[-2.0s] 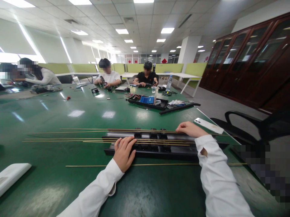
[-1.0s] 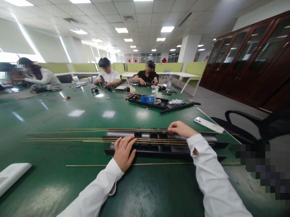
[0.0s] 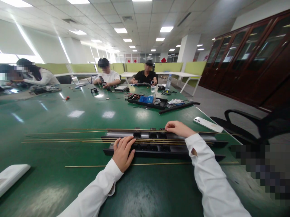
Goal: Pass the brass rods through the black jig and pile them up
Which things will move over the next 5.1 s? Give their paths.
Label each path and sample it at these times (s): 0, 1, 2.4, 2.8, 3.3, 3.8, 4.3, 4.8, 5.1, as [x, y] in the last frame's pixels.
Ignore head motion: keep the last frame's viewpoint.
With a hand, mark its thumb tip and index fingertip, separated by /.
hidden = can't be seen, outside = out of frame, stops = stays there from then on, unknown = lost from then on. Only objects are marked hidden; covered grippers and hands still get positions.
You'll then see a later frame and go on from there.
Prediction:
long thin brass rod: [153, 130] [157, 130] [160, 131] [162, 131] [164, 131] [165, 131] stops
right hand: [167, 129]/[166, 130] [170, 130]/[171, 132] [167, 130]/[167, 132] [167, 130]/[167, 132] [170, 130]/[170, 133] [173, 130]/[173, 133] [170, 128]/[170, 130] [167, 129]/[167, 131] [167, 130]/[167, 131]

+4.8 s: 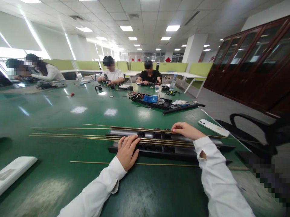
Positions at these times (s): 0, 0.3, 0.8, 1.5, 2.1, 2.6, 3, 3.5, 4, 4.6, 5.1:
long thin brass rod: [172, 131] [173, 131] [176, 132] [179, 133] [181, 133] [182, 133] [183, 133] [185, 133] [187, 133] [188, 133] [190, 133]
right hand: [173, 131]/[172, 132] [173, 131]/[172, 133] [175, 131]/[176, 133] [180, 131]/[181, 134] [175, 131]/[176, 133] [175, 131]/[174, 131] [175, 131]/[174, 131] [177, 131]/[176, 131] [178, 131]/[177, 132] [180, 132]/[179, 132] [184, 132]/[183, 132]

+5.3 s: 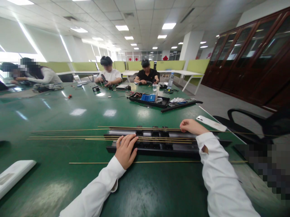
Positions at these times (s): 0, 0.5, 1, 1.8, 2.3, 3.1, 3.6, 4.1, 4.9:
long thin brass rod: [188, 130] [189, 129] [191, 130] [193, 130] [195, 130] [197, 130] [198, 130] stops
right hand: [182, 128]/[181, 128] [179, 126]/[178, 128] [172, 128]/[171, 129] [174, 128]/[173, 128] [177, 128]/[176, 128] [179, 127]/[179, 127] [181, 127]/[181, 127] [181, 127]/[181, 126] [183, 126]/[185, 127]

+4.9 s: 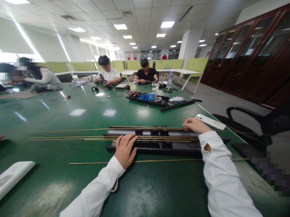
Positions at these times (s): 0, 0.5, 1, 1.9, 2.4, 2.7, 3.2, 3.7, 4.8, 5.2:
long thin brass rod: [199, 130] [202, 129] [203, 129] [205, 129] [206, 129] [206, 129] [207, 129] [207, 130] [212, 130] [213, 129]
right hand: [183, 124]/[185, 126] [172, 127]/[171, 127] [172, 127]/[170, 127] [175, 127]/[174, 126] [176, 127]/[175, 126] [176, 128]/[176, 126] [180, 128]/[179, 125] [181, 126]/[182, 125] [173, 127]/[172, 127] [176, 127]/[174, 126]

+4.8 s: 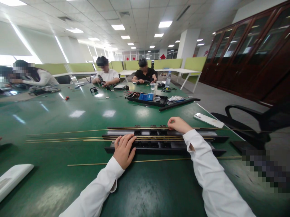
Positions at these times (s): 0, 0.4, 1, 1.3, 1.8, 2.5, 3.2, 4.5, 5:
long thin brass rod: [207, 128] [208, 128] [209, 128] [210, 129] [210, 128] [213, 129] [214, 129] [216, 128] [217, 129]
right hand: [170, 126]/[169, 127] [172, 126]/[171, 126] [173, 126]/[174, 125] [173, 125]/[175, 124] [175, 124]/[176, 125] [168, 126]/[167, 128] [171, 126]/[171, 127] [168, 126]/[168, 128] [169, 127]/[168, 127]

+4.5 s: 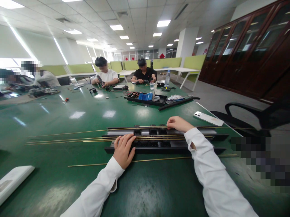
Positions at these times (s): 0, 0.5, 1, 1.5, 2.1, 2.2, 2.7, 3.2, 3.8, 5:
long thin brass rod: [216, 127] [217, 127] [218, 126] [219, 128] [219, 129] [219, 130] stops
right hand: [168, 125]/[168, 127] [169, 126]/[168, 126] [171, 126]/[171, 126] [174, 126]/[174, 125] [174, 125]/[174, 126] [173, 125]/[173, 126] [169, 125]/[169, 126] [169, 126]/[169, 126] [171, 126]/[171, 126] [171, 126]/[173, 127]

